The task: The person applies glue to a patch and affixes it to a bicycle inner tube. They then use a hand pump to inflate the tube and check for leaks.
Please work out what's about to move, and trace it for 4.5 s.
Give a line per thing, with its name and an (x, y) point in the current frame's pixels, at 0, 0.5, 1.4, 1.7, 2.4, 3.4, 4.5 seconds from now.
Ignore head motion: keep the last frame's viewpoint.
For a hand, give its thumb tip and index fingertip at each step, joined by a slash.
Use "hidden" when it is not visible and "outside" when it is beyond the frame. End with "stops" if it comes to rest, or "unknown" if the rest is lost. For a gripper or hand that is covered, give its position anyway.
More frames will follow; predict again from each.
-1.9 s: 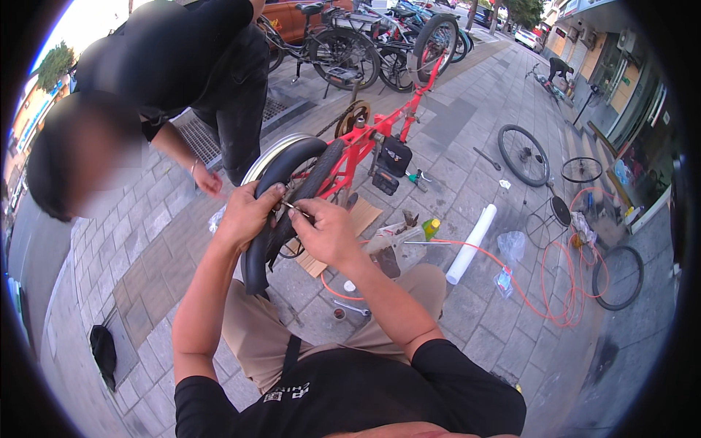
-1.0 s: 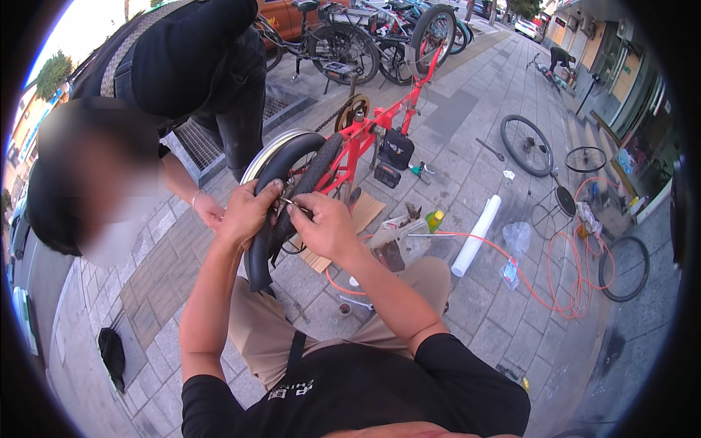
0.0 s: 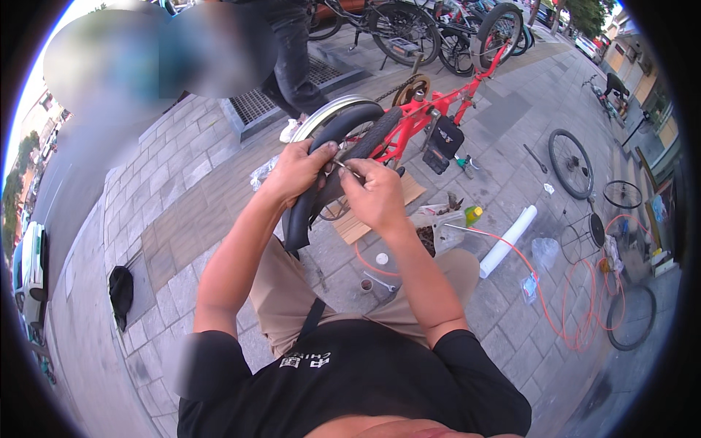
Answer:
black rubber inner tube: (321, 145) (321, 141) (321, 140) (316, 128) (311, 124) (311, 130) (342, 129)
small metal valve tool: (349, 171) (346, 171) (343, 169) (340, 163) (330, 173) (337, 189) (346, 204)
left hand: (337, 145)/(332, 160) (333, 145)/(333, 158) (327, 141)/(324, 155) (321, 133)/(322, 145) (318, 131)/(313, 147) (309, 151)/(301, 139) (316, 181)/(311, 150)
right hand: (345, 173)/(343, 168) (343, 173)/(343, 166) (339, 171)/(340, 164) (335, 163)/(334, 158) (329, 182)/(332, 169) (334, 197)/(329, 185) (347, 221)/(339, 202)

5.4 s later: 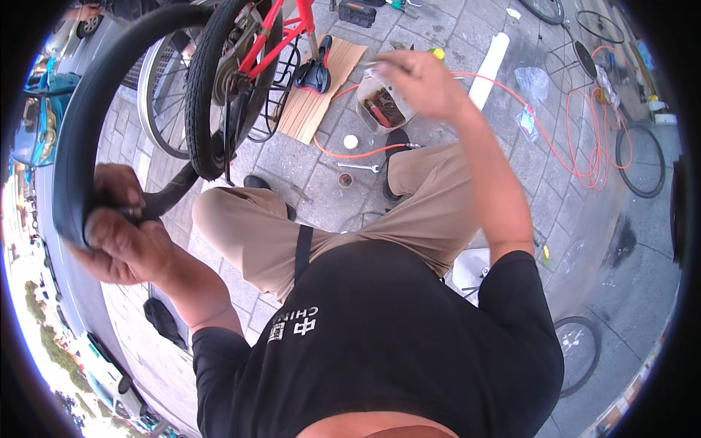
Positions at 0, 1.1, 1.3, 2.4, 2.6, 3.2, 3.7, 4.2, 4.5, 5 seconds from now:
black rubber inner tube: (82, 126) (111, 131) (114, 134) (81, 125) (104, 99) (135, 70) (161, 76) (186, 88) (191, 78) (140, 85)
left hand: (99, 233)/(100, 169) (127, 205)/(107, 186) (133, 208)/(111, 190) (81, 150)/(93, 118) (150, 153)/(120, 129) (145, 167)/(143, 163) (176, 161)/(169, 157) (197, 171)/(184, 171) (203, 164)/(192, 157) (172, 168)/(179, 157)
right hand: (379, 74)/(373, 66) (423, 100)/(423, 101) (418, 103)/(418, 103) (105, 78)/(93, 59) (96, 25)/(100, 8) outside outside outside outside outside

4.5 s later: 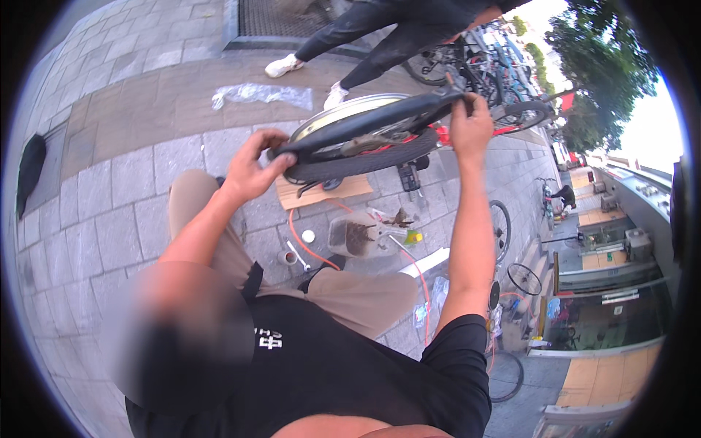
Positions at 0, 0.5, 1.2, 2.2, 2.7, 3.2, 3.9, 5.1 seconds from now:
black rubber inner tube: (367, 122) (345, 69) (374, 109) (396, 151) (364, 135) (404, 191) (338, 224) (226, 146)
black treaded bicycle tire: (364, 163) (364, 163) (353, 166) (397, 179) (366, 195) (348, 203) (396, 187) (361, 133)
left hand: (288, 156)/(285, 140) (256, 120)/(264, 121) (312, 137)/(320, 116) (336, 196)/(347, 179) (315, 210)/(331, 191) (303, 218)/(327, 207) (227, 198)/(245, 198) (347, 162)/(336, 130)
right hand: (460, 99)/(466, 96) (432, 89)/(436, 81) (419, 159)/(410, 133) (425, 184)/(424, 164) (416, 175)/(426, 164) (409, 181)/(419, 177) (409, 198)/(406, 157) (403, 150)/(395, 134)

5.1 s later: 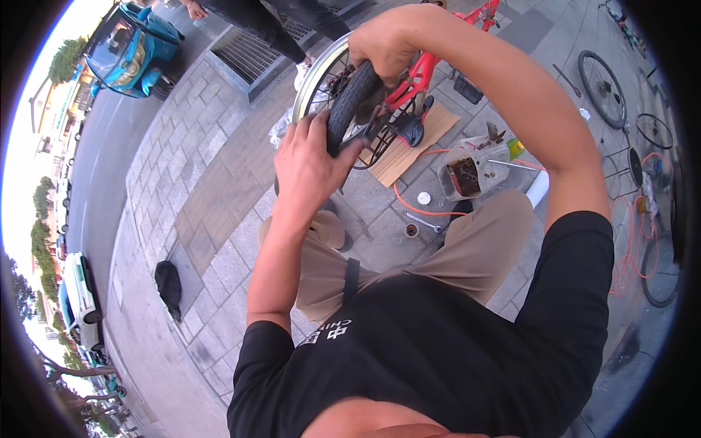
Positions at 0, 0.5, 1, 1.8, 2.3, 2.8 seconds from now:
black rubber inner tube: (278, 186) (278, 186) (278, 186) (373, 95) (359, 98) (424, 178)
black treaded bicycle tire: (348, 104) (334, 63) (337, 70) (312, 80) (313, 82) (327, 87)
left hand: (353, 140)/(324, 122) (322, 109)/(306, 114) (327, 119)/(309, 114) (312, 148)/(290, 143) (312, 149)/(294, 144) (325, 145)/(290, 135)
right hand: (395, 86)/(380, 76) (373, 92)/(365, 66) (364, 94)/(363, 89) (445, 70)/(444, 34) (423, 75)/(410, 68) (475, 121)/(453, 86)

